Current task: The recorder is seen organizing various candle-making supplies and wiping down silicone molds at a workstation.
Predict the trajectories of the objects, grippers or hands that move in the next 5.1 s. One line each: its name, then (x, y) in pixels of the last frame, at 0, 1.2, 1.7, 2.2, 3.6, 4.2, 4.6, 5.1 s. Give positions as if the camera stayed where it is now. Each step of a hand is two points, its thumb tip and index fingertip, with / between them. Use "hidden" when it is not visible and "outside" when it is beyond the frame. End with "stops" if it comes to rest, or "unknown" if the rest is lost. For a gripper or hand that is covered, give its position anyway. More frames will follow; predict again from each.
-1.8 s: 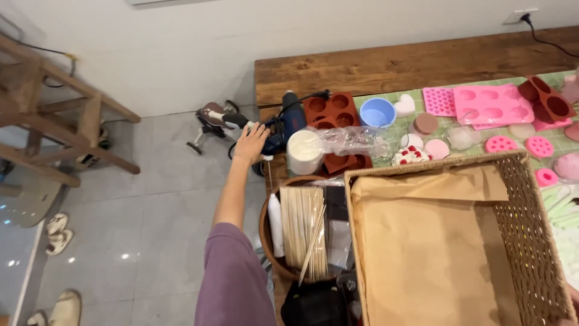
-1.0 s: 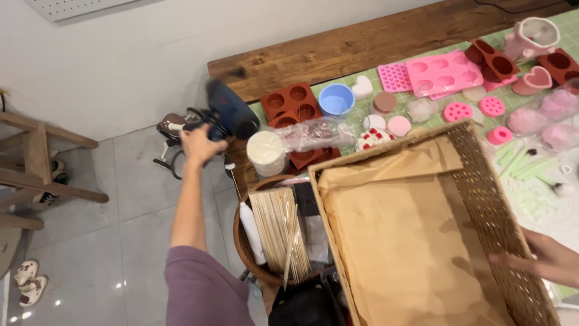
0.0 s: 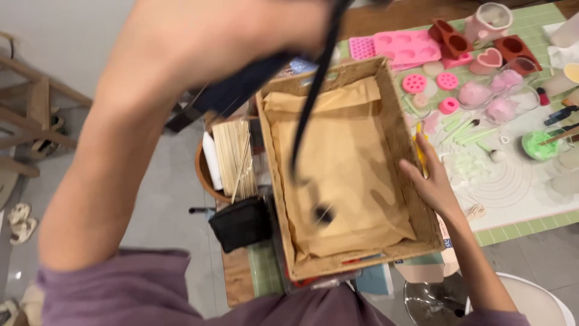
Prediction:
dark blue heat gun: (237, 86) (360, 147) (356, 165) (382, 212) (209, 111) stops
rectangular wicker basket: (344, 168) (339, 188) (339, 188) (337, 187) (355, 181) (307, 20) outside (146, 16)
left hand: (307, 59)/(284, 25) (313, 185)/(316, 161) (322, 191)/(317, 168) (344, 242)/(344, 210) (297, 243)/(278, 193) outside (168, 23)/(136, 33) (116, 69)/(116, 66)
right hand: (398, 176)/(408, 143) (371, 124)/(361, 113) (371, 161)/(364, 144) (406, 198)/(400, 183) (424, 201)/(425, 175) (389, 12)/(390, 10) (235, 1)/outside (226, 29)/(233, 17)

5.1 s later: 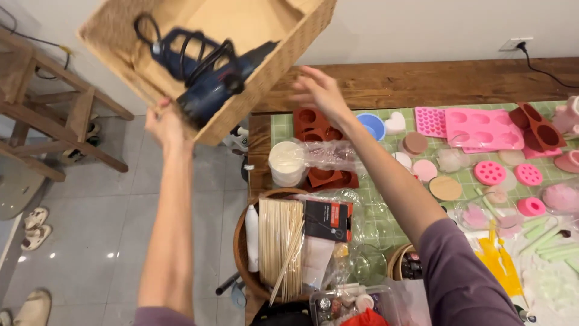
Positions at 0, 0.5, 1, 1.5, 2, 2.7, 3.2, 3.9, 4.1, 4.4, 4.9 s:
rectangular wicker basket: (213, 50) (202, 79) (221, 107) (249, 110) (287, 127) (285, 130) (285, 128) (288, 123) stops
bunch of red-brown silicone molds: (321, 140) (325, 135) (323, 134) (392, 67) (402, 91) (327, 123) (319, 118) (325, 118) (325, 118) (320, 109) (328, 96)
left hand: (169, 105)/(169, 100) (168, 139)/(166, 135) (179, 152)/(179, 152) (195, 153)/(196, 148) (221, 152)/(224, 145) (222, 152)/(224, 146) (223, 151)/(224, 145) (227, 132)/(214, 121) (296, 128)/(291, 128) (331, 146)/(318, 138) (329, 110)/(322, 100)
right hand: (304, 77)/(311, 60) (337, 174)/(337, 157) (323, 147)/(351, 131) (400, 77)/(415, 38) (414, 87)/(423, 45) (341, 135)/(351, 114) (340, 122)/(340, 92) (346, 128)/(358, 127) (344, 129)/(355, 124) (354, 119)/(354, 119) (351, 95)/(349, 90)

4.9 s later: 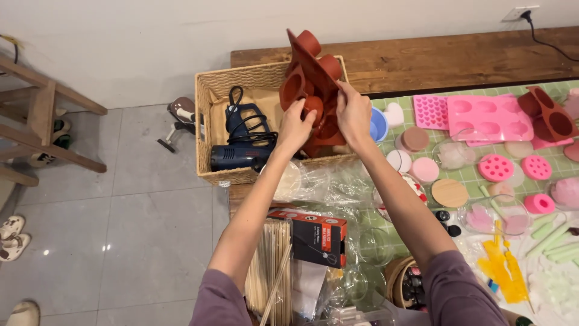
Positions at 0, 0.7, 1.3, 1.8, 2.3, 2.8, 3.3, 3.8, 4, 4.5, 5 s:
rectangular wicker basket: (273, 120) (273, 120) (273, 120) (268, 130) (273, 134) (267, 146) stops
bunch of red-brown silicone molds: (313, 95) (308, 129) stops
stack of paper cups in plastic sleeve: (288, 183) (288, 183) (312, 190) (360, 188) (534, 215) (573, 275) (450, 234) (445, 240) (414, 232) (416, 219) (412, 211)
left hand: (314, 111)/(306, 99) (311, 183)/(300, 141) (316, 194)/(307, 161) (292, 176)/(287, 148) (282, 180)/(285, 180) (281, 188)/(287, 180) (440, 232)/(437, 216) (447, 259)/(432, 218) (423, 242)/(424, 208) (421, 227)/(436, 199) (417, 232)/(434, 200)
right hand: (340, 95)/(337, 88) (326, 169)/(338, 140) (306, 225)/(317, 163) (342, 200)/(371, 156) (512, 222)/outside (549, 280)/outside (435, 249)/(451, 206) (441, 279)/(453, 214) (481, 289)/(490, 243) outside outside

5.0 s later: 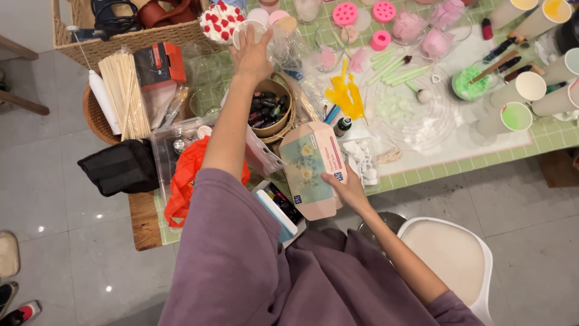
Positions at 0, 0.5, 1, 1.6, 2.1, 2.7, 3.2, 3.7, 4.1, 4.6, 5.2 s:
stained white paper sheet: (262, 154) (262, 154) (254, 143) (247, 47) (180, 72) (175, 69) (187, 84) (179, 73) (175, 69) (181, 71) (190, 77)
pack of bamboo skewers: (125, 95) (125, 95) (125, 95) (101, 97) (120, 75) outside outside outside outside outside outside
left hand: (265, 64)/(271, 29) (266, 68)/(267, 35) (273, 62)/(266, 26) (137, 67)/(111, 46) (134, 95)/(107, 75) outside outside outside outside (98, 16)/(109, 11) outside
right hand: (326, 175)/(332, 162) (330, 166)/(334, 154) (264, 153)/(267, 144) (268, 67)/(273, 56) (197, 75)/(202, 65) (195, 77)/(196, 69) (208, 87)/(210, 81) (199, 73)/(201, 68) (196, 72)/(198, 66) (200, 74)/(203, 69) (208, 78)/(210, 73)

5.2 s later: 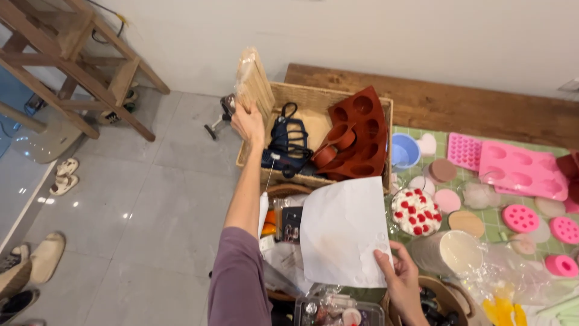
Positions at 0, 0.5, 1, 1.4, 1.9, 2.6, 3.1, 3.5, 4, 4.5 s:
stained white paper sheet: (346, 234) (389, 238) (487, 285) (481, 311) (450, 291) (342, 234) (395, 243) outside outside (398, 303)
pack of bamboo skewers: (254, 86) (260, 133) stops
white milk frother: (263, 211) (263, 211) (266, 220) (331, 250) (287, 245) (279, 273) (305, 286) outside stops
black and orange product box: (291, 224) (291, 224) (291, 224) (332, 242) (306, 217) (295, 237) (313, 245) (312, 246) (310, 250) (300, 224)
clear plastic bag with yellow label: hidden hidden (344, 263) (344, 263) (344, 263) (344, 263) (344, 263) (344, 263) (345, 263) (316, 243)
left hand: (256, 103)/(245, 101) (255, 144)/(236, 135) (267, 222)/(255, 209) (337, 248)/(331, 221) (309, 227)/(303, 190) (301, 241)/(296, 205) (311, 264)/(311, 232) (323, 271)/(304, 231) (330, 269)/(329, 227) (289, 247)/(290, 237)
right hand: (377, 254)/(376, 244) (417, 267)/(419, 257) (527, 324)/(538, 319) outside (489, 322)/(496, 309) (360, 249)/(363, 240) (411, 272)/(411, 255) outside outside outside/(425, 308)

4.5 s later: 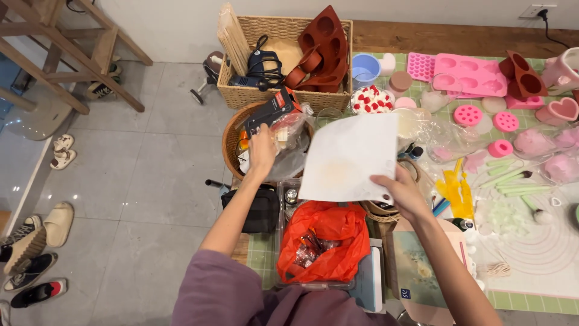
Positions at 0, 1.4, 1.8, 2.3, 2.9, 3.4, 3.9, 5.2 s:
stack of paper cups in plastic sleeve: (405, 127) (405, 127) (405, 127) (405, 127) (405, 127) (405, 127) (405, 127) (427, 126)
stained white paper sheet: (351, 158) (319, 142) (299, 140) (297, 144) (282, 159) stops
clear plastic bag with yellow label: (289, 138) (299, 143) (288, 137) (288, 136) (313, 111) (379, 188) (536, 261) (510, 206)
left hand: (267, 141)/(267, 133) (284, 161)/(282, 160) (279, 136)/(276, 143) (275, 143)/(271, 141) (279, 116)/(290, 98) (367, 176)/(369, 178) (485, 177)/(483, 170) (436, 135)/(437, 115)
right hand: (375, 178)/(374, 164) (316, 155)/(314, 152) (299, 149)/(298, 143) (302, 147)/(314, 135) (348, 132)/(340, 130) (402, 192)/(389, 177) (573, 245)/(555, 242) (520, 187)/(511, 180)

